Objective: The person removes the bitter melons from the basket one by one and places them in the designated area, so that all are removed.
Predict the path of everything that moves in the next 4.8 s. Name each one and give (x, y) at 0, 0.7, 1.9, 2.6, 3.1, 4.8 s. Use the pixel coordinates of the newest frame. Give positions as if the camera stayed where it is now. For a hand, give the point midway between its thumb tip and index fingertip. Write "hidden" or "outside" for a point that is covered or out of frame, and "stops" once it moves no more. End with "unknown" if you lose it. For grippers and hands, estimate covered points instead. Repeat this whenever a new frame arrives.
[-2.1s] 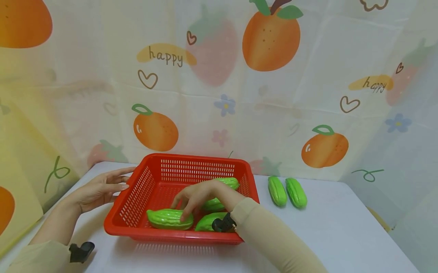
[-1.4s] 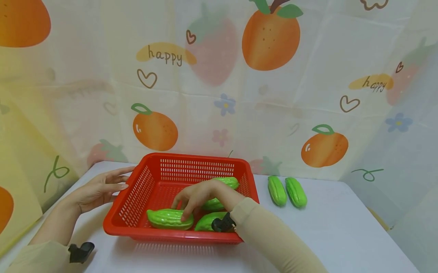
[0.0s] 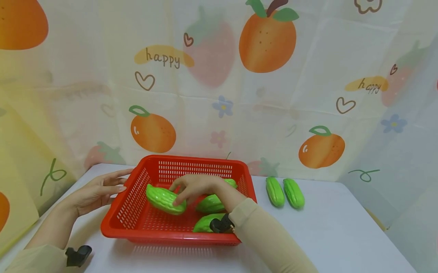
green bitter melon: (166, 199) (171, 186) (194, 160) (210, 156) (236, 156) (300, 178)
right hand: (168, 200) (172, 188) (195, 164) (211, 159) (235, 160) (299, 181)

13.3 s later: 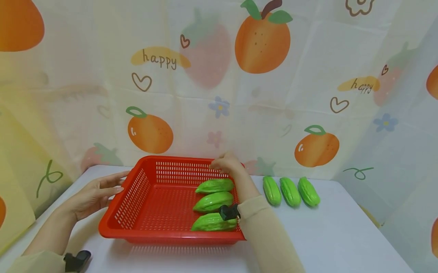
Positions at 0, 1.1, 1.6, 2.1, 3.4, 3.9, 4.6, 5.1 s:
green bitter melon: (215, 186) (215, 186) (214, 188) (213, 189) (211, 184) (208, 180) (206, 172) (208, 163)
right hand: (206, 166) (205, 181) (207, 185) (207, 187) (206, 181) (203, 177) (201, 168) (204, 159)

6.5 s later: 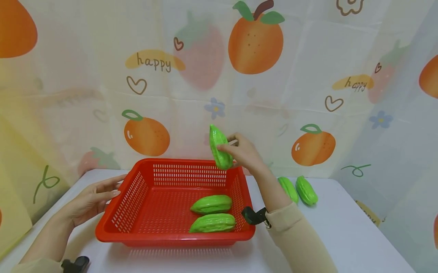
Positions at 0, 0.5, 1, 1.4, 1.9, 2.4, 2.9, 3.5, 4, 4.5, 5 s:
green bitter melon: (220, 148) (231, 148) (239, 155) (251, 166) (262, 175) (269, 186) (275, 199) (280, 210) (283, 220) (285, 226) (285, 226)
right hand: (217, 144) (227, 145) (235, 152) (248, 161) (258, 170) (263, 182) (270, 193) (274, 202) (276, 210) (278, 218) (280, 220)

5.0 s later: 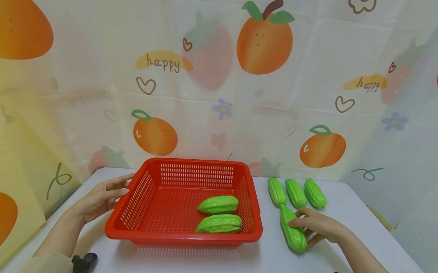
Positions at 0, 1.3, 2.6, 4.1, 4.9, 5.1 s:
right hand: (287, 222) (289, 220) (289, 204) (262, 181) (242, 176) (238, 176)

